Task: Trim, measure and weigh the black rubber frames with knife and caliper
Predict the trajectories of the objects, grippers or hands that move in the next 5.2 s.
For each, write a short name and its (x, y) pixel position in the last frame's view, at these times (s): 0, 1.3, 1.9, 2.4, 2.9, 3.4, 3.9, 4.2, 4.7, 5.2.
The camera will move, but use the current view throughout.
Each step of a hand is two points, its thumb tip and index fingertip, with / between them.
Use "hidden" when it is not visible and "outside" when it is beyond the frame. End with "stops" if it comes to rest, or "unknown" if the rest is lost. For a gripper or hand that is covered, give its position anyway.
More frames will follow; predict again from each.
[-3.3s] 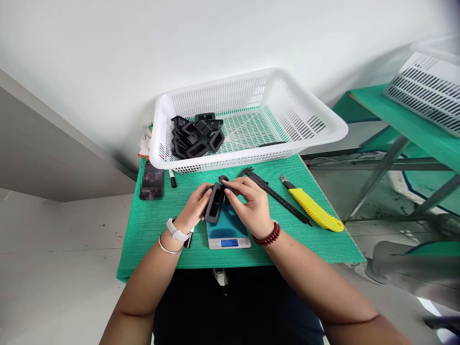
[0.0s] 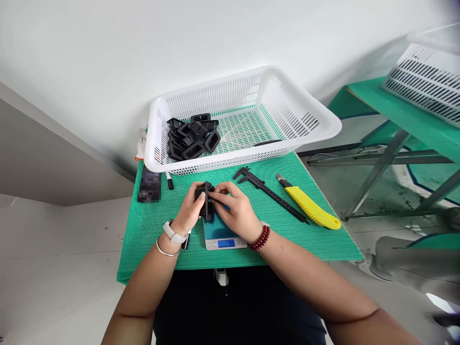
left hand: (205, 190)/(208, 188) (202, 191)/(205, 187) (207, 197)/(205, 190) (210, 200)/(208, 194) (196, 191)/(204, 188) (203, 195)/(207, 190) (210, 200)/(210, 194) (210, 199)/(210, 197) (200, 191)/(200, 188) (199, 194)/(196, 186)
right hand: (214, 199)/(204, 195) (214, 199)/(207, 192) (217, 200)/(206, 198) (217, 200)/(210, 204) (217, 201)/(209, 195) (219, 199)/(209, 195) (218, 199)/(209, 203) (215, 201)/(211, 207) (205, 209)/(206, 216) (211, 207)/(201, 208)

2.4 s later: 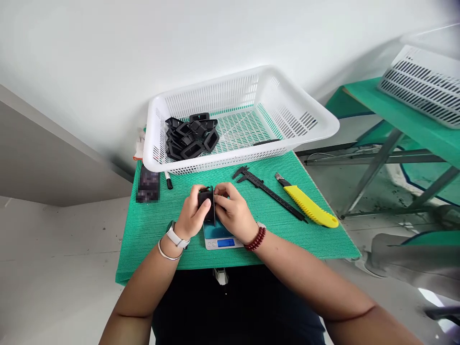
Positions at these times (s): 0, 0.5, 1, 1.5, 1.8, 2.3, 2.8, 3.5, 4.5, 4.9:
black rubber frame: (207, 205) (204, 201) (206, 202) (209, 206) (208, 207) (200, 201) (197, 198) (210, 192) (207, 192) (206, 190)
small black trimming knife: (221, 202) (219, 200) (219, 201) (222, 203) (221, 205) (215, 209) (211, 206) (224, 196) stops
left hand: (209, 199)/(208, 193) (196, 190)/(204, 187) (203, 194)/(206, 189) (210, 200)/(209, 193) (210, 199)/(210, 196) (200, 191)/(200, 188) (199, 194)/(196, 185) (215, 204)/(210, 183) (210, 198)/(205, 179) (208, 196)/(204, 177)
right hand: (217, 199)/(209, 204) (217, 200)/(209, 195) (218, 198)/(208, 195) (218, 199)/(209, 203) (215, 200)/(211, 206) (205, 208)/(206, 215) (210, 206)/(200, 207) (216, 193)/(211, 198) (222, 188)/(217, 194) (219, 189)/(217, 187)

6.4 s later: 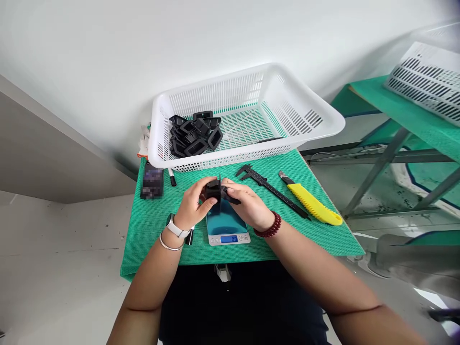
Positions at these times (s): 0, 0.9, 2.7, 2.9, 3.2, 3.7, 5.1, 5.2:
black rubber frame: (215, 191) (207, 193) hidden (212, 199) (212, 197) (211, 194) (211, 192) (206, 187)
small black trimming knife: (231, 197) (223, 204) (230, 191) (226, 196) (225, 198) (230, 186) (227, 195) (230, 191)
left hand: (217, 200)/(215, 180) (202, 184)/(206, 178) unknown
right hand: (226, 188)/(225, 201) (211, 203)/(207, 210) (227, 191)/(217, 186) (218, 195)/(210, 192) (219, 197)/(212, 195) (225, 189)/(229, 175) (223, 194)/(220, 202) (232, 183)/(229, 196)

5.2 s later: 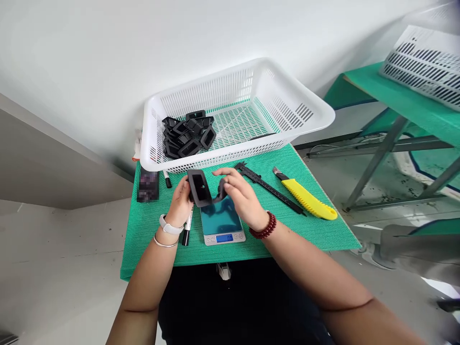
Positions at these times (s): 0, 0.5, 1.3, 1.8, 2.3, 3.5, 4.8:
small black trimming knife: (221, 191) (223, 177) (223, 182) (219, 181) (212, 205) (222, 185) (216, 195)
left hand: (187, 181)/(197, 178) (202, 193)/(192, 174) (206, 189)/(199, 175) (201, 190)/(203, 174) (190, 184)/(197, 174) (199, 183)/(214, 190) (194, 180)/(202, 185)
right hand: (223, 183)/(221, 196) (223, 175)/(222, 174) (221, 183)/(215, 174) (217, 188)/(207, 179) (209, 204)/(199, 202) (221, 185)/(217, 183) (213, 194)/(203, 192)

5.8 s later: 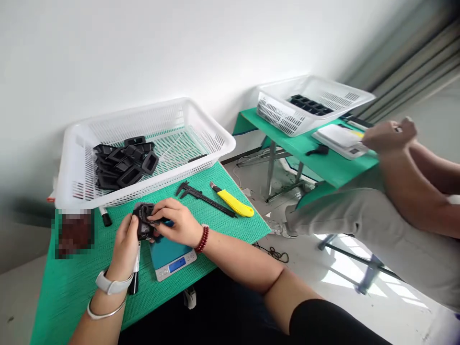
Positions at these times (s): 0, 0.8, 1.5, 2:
small black trimming knife: (161, 221) (157, 244) (167, 205) (162, 232)
right hand: (155, 222)/(151, 222) (151, 246)/(145, 249) (169, 206)/(170, 207) (154, 238)/(149, 240)

